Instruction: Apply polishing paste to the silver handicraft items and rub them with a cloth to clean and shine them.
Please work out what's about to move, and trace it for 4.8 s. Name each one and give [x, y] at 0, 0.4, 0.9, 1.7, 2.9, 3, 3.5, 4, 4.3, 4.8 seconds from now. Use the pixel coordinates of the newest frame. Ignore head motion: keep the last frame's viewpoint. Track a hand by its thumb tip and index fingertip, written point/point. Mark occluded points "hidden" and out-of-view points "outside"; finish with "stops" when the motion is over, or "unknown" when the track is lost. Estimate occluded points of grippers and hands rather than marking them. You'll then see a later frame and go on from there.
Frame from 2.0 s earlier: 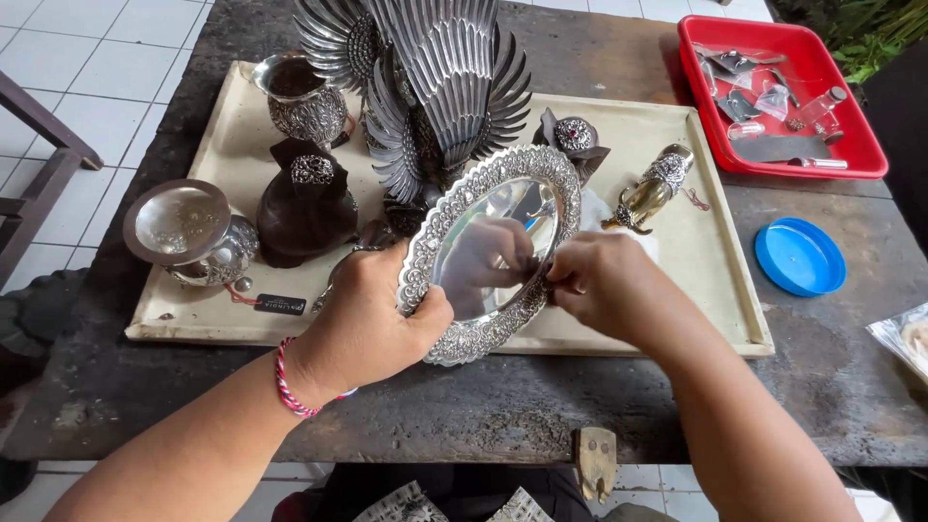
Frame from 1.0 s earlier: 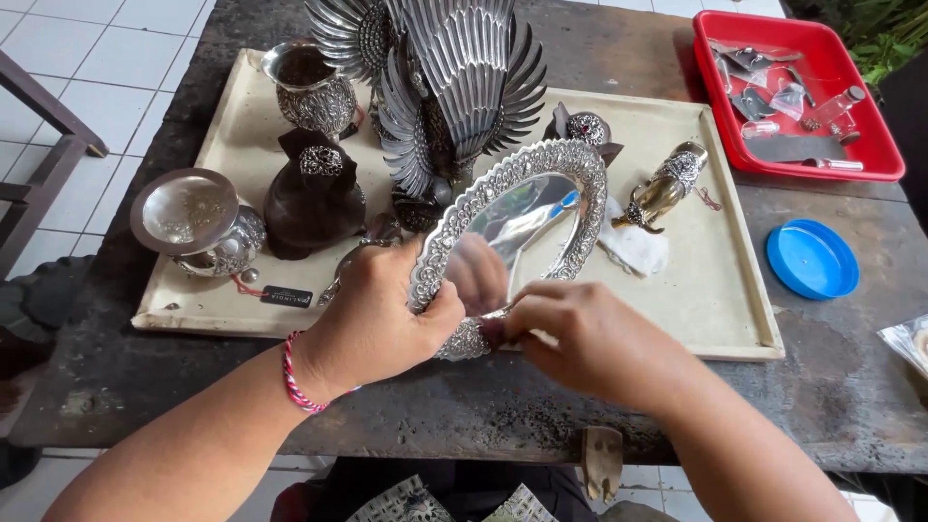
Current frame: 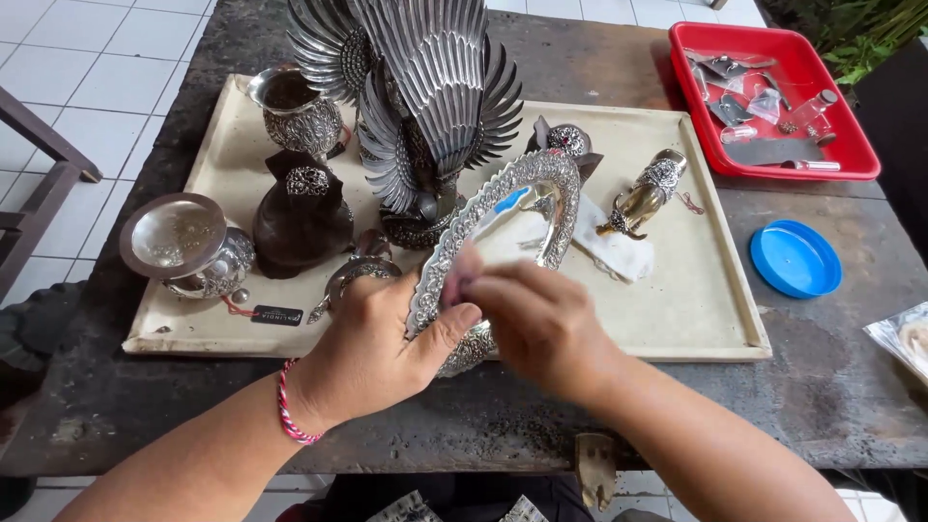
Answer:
oval silver tray with ornate rim: [500, 246] [511, 237] [545, 235] [586, 282] [548, 333] [544, 337] [533, 343] [527, 332] stops
small dark pink polishing wad: [464, 281] [471, 267] [655, 178] [656, 135] [558, 182] [554, 190] [486, 238] [528, 221] [516, 222] [495, 226]
left hand: [470, 312]/[452, 296] [468, 311]/[468, 283] [454, 286]/[473, 251] [538, 282]/[543, 288] [509, 302]/[499, 324] [505, 307]/[491, 325] [501, 294]/[517, 291] [484, 296]/[494, 297] [486, 299]/[496, 298] [493, 292]/[504, 293]
right hand: [483, 296]/[464, 294] [480, 274]/[475, 271] [672, 167]/[680, 182] [688, 136]/[686, 141] [581, 193]/[570, 180] [570, 203]/[564, 191] [507, 245]/[492, 235] [550, 227]/[541, 220] [540, 230]/[527, 228] [524, 233]/[519, 223]

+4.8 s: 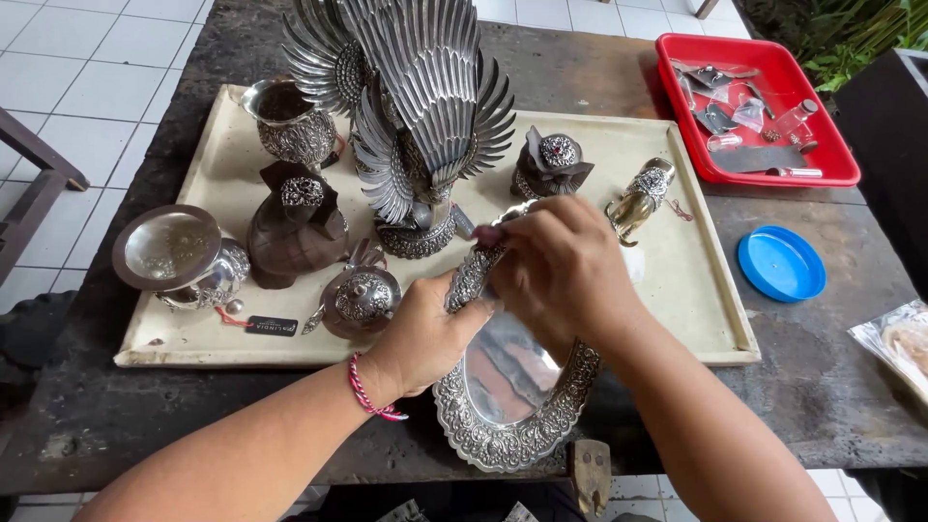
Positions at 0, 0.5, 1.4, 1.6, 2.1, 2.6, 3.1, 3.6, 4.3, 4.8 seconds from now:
small dark pink polishing wad: [489, 235] [561, 195] [577, 191] [565, 205] [533, 210] [570, 202] [556, 222] [495, 213] [520, 212] [547, 235]
left hand: [487, 299]/[498, 300] [480, 303]/[487, 308] [480, 298]/[483, 304] [476, 300]/[480, 307] [480, 300]/[482, 309] [478, 300]/[478, 308] [481, 300]/[479, 313] [482, 297]/[481, 307] [482, 290]/[482, 298] [480, 293]/[487, 293]
right hand: [517, 242]/[512, 232] [574, 201]/[579, 201] [582, 204]/[584, 192] [568, 227]/[569, 205] [547, 212]/[544, 215] [581, 201]/[581, 201] [562, 223]/[567, 222] [510, 210]/[510, 210] [522, 213]/[528, 211] [562, 239]/[569, 238]

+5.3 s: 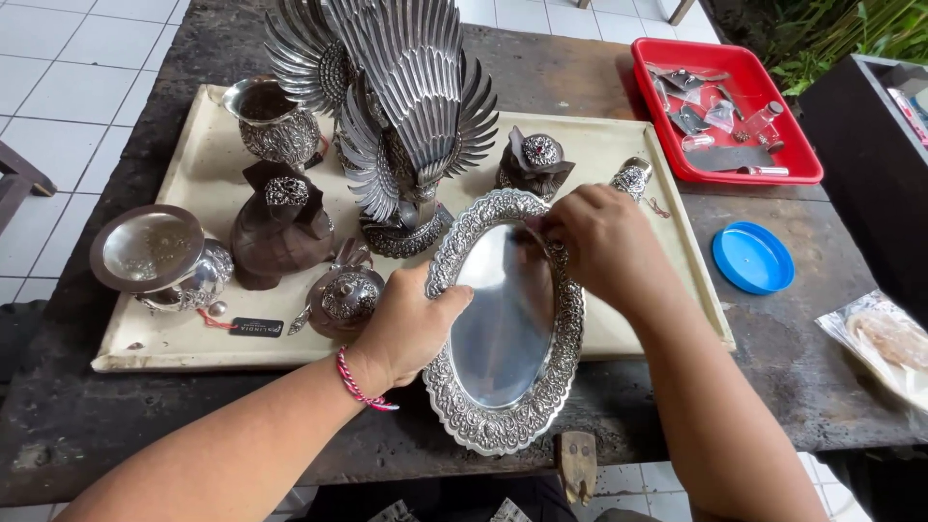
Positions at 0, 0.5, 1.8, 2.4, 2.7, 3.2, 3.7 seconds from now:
small dark pink polishing wad: [536, 225] [545, 232] [499, 243] [471, 248] [481, 235] [478, 235] [526, 225]
left hand: [466, 287]/[473, 284] [462, 287]/[471, 283] [460, 283]/[468, 280] [438, 248]/[448, 304] [442, 252]/[449, 311] stops
right hand: [547, 228]/[554, 227] [554, 238]/[560, 237] [510, 243]/[519, 246] [481, 260]/[477, 260] [494, 254]/[497, 253] [485, 248]/[486, 244] [535, 238]/[538, 237]

